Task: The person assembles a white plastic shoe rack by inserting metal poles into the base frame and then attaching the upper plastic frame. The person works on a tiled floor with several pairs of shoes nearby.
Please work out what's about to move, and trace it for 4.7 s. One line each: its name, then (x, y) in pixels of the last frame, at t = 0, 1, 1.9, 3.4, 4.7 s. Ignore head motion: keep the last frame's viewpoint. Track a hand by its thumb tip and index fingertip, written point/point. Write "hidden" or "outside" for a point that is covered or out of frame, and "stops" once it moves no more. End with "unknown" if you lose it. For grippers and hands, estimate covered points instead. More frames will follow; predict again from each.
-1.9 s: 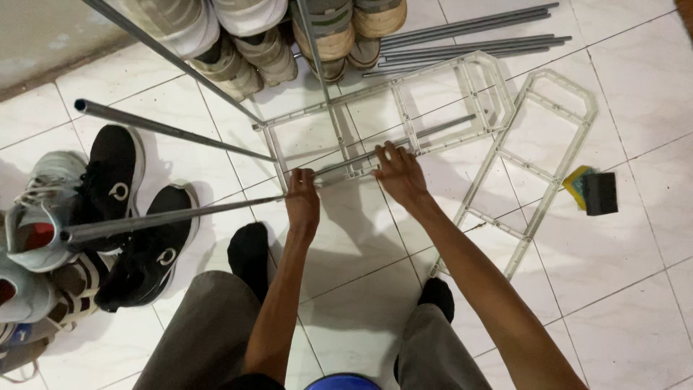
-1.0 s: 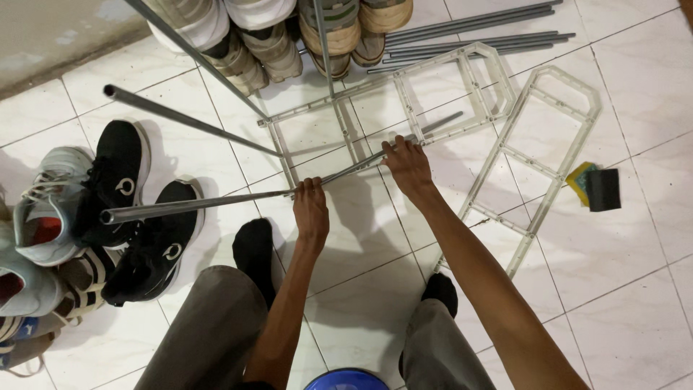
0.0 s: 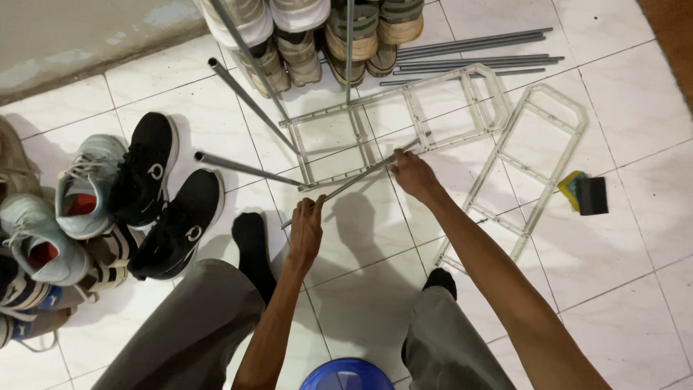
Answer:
gray metal pole: (352, 182) (375, 158) (447, 122) (406, 144) (393, 146)
left hand: (310, 220)/(322, 196) (320, 207)/(326, 190) (356, 182)/(357, 168) (352, 195)/(351, 176) (392, 167)/(392, 145)
right hand: (392, 168)/(399, 155) (366, 167)/(367, 160) (387, 157)/(392, 153) (374, 168)/(377, 162) (380, 175)/(380, 177)

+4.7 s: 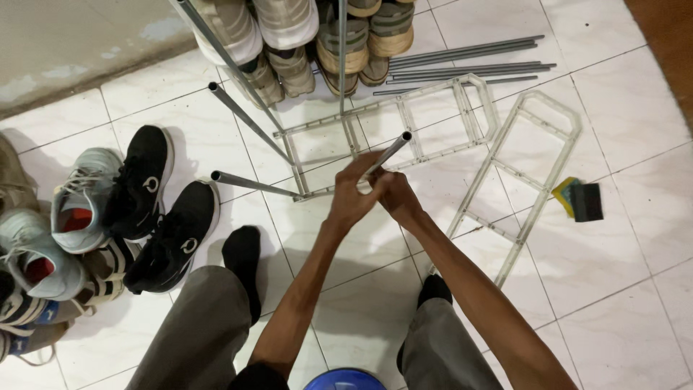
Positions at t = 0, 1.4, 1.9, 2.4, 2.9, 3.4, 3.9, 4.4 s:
gray metal pole: (384, 156) (401, 154) (393, 155) (393, 151) (390, 152) (384, 153) (316, 169) (316, 169)
left hand: (385, 178)/(383, 156) (382, 177)/(387, 160) (384, 169)/(381, 158) (384, 169)/(383, 157) (383, 167)/(381, 156) (372, 181)/(368, 167) (380, 200)/(387, 180) (369, 210)/(370, 187)
right hand: (373, 185)/(373, 187) (378, 183)/(375, 181) (375, 187)/(376, 184) (377, 185)/(378, 179) (376, 178)/(376, 179) (374, 178)/(374, 165) (411, 199)/(423, 173) (400, 200)/(411, 180)

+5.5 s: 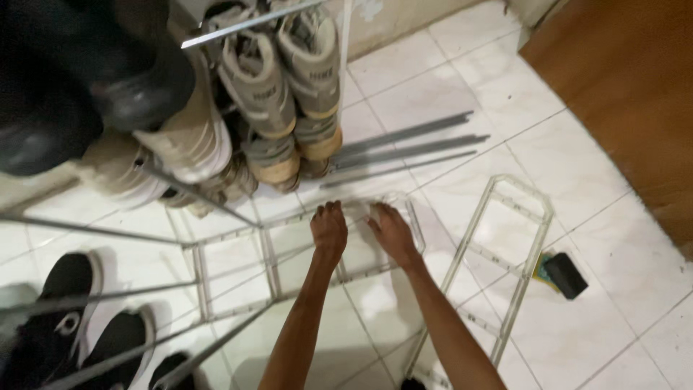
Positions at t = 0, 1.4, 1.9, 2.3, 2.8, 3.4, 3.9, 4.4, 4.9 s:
gray metal pole: (398, 169) (429, 149) (375, 175) (350, 204) (316, 208) (298, 219) (278, 226) (251, 252) (238, 263)
left hand: (338, 215)/(337, 205) (336, 220)/(338, 212) (332, 318)/(329, 302) (260, 322)/(256, 315) (251, 286)/(248, 273) (253, 286)/(249, 272) (242, 284)/(243, 268) (253, 275)/(251, 268) (252, 273)/(249, 267)
right hand: (367, 217)/(373, 203) (356, 198)/(354, 199) (315, 242)/(313, 236) (292, 258)/(292, 250) (279, 261)/(278, 255) (279, 265)/(278, 260) (273, 265)/(275, 263) (275, 271)/(274, 268) (270, 273)/(268, 268)

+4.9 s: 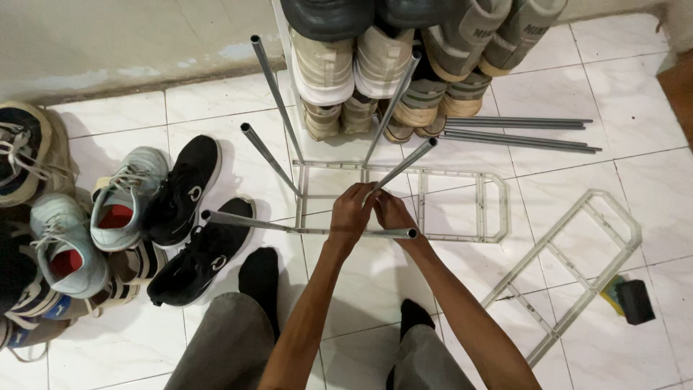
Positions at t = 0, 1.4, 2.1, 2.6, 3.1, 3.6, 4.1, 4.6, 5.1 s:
gray metal pole: hidden hidden (539, 144) (539, 144) (539, 144) (539, 144) (537, 151) (562, 123) (546, 123)
left hand: (377, 190)/(375, 183) (379, 194)/(379, 187) (370, 247)/(363, 239) (438, 223)/(436, 208) (448, 178)/(450, 164) (456, 165)/(460, 142) (450, 169)/(460, 156) (467, 175)/(469, 172) (443, 196)/(447, 190)
right hand: (374, 201)/(373, 196) (375, 203)/(374, 195) (419, 210)/(424, 202) (467, 197)/(475, 189) (483, 176)/(493, 168) (478, 171)/(493, 154) (496, 160)/(507, 155) (473, 165)/(478, 163) (455, 186)/(456, 183)

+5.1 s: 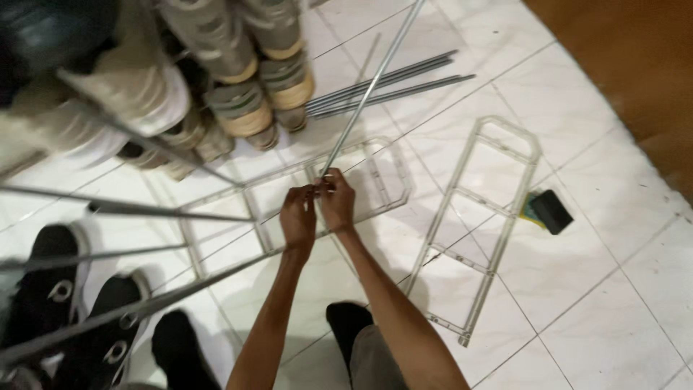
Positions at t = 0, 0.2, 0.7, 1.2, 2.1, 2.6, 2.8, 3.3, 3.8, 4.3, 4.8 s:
gray metal pole: (372, 85) (365, 101) (371, 98) (340, 69) (302, 73) (283, 80) (290, 79) (291, 94) (286, 80) (286, 96) (286, 96)
left hand: (310, 193)/(311, 186) (306, 203)/(306, 193) (301, 201)/(302, 188) (309, 167)/(306, 155) (294, 154)/(294, 141) (295, 147)/(294, 142) (295, 148)/(295, 143) (299, 148)/(296, 142) (297, 146)/(297, 144) (312, 163)/(309, 162) (347, 123)/(347, 113)
right hand: (320, 178)/(321, 174) (318, 180)/(321, 177) (324, 188)/(326, 182) (314, 165)/(310, 160) (306, 153)/(302, 146) (305, 159)/(298, 149) (305, 158)/(299, 148) (307, 155)/(303, 151) (306, 158)/(301, 147) (330, 145)/(331, 137) (378, 124)/(382, 117)

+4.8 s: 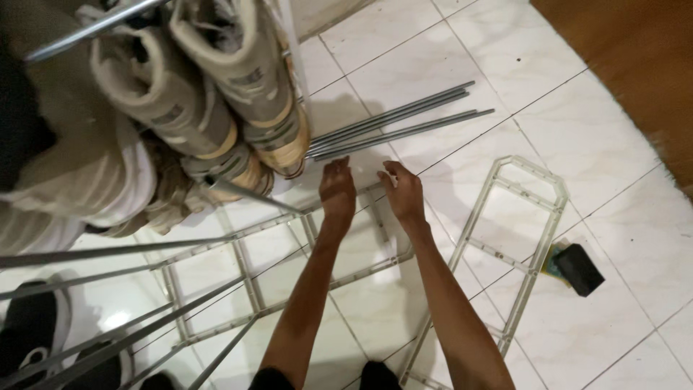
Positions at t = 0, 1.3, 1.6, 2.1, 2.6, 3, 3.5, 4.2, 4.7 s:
gray metal pole: (403, 134) (444, 126) (426, 129) (384, 142) (372, 151) (315, 205) (331, 205) (323, 208) (304, 209)
left hand: (347, 170)/(347, 159) (354, 200)/(353, 197) (335, 221)/(337, 215) (315, 244)/(318, 238) (316, 249)/(318, 243) (310, 253)/(310, 244) (308, 252)/(310, 248) (308, 254)/(311, 252) (341, 247)/(340, 238)
right hand: (380, 173)/(385, 164) (368, 181)/(368, 185) (347, 208)/(349, 205) (324, 233)/(326, 227) (321, 242)/(321, 235) (308, 256)/(308, 250) (310, 255)/(312, 248) (313, 252)/(314, 247) (353, 243)/(354, 231)

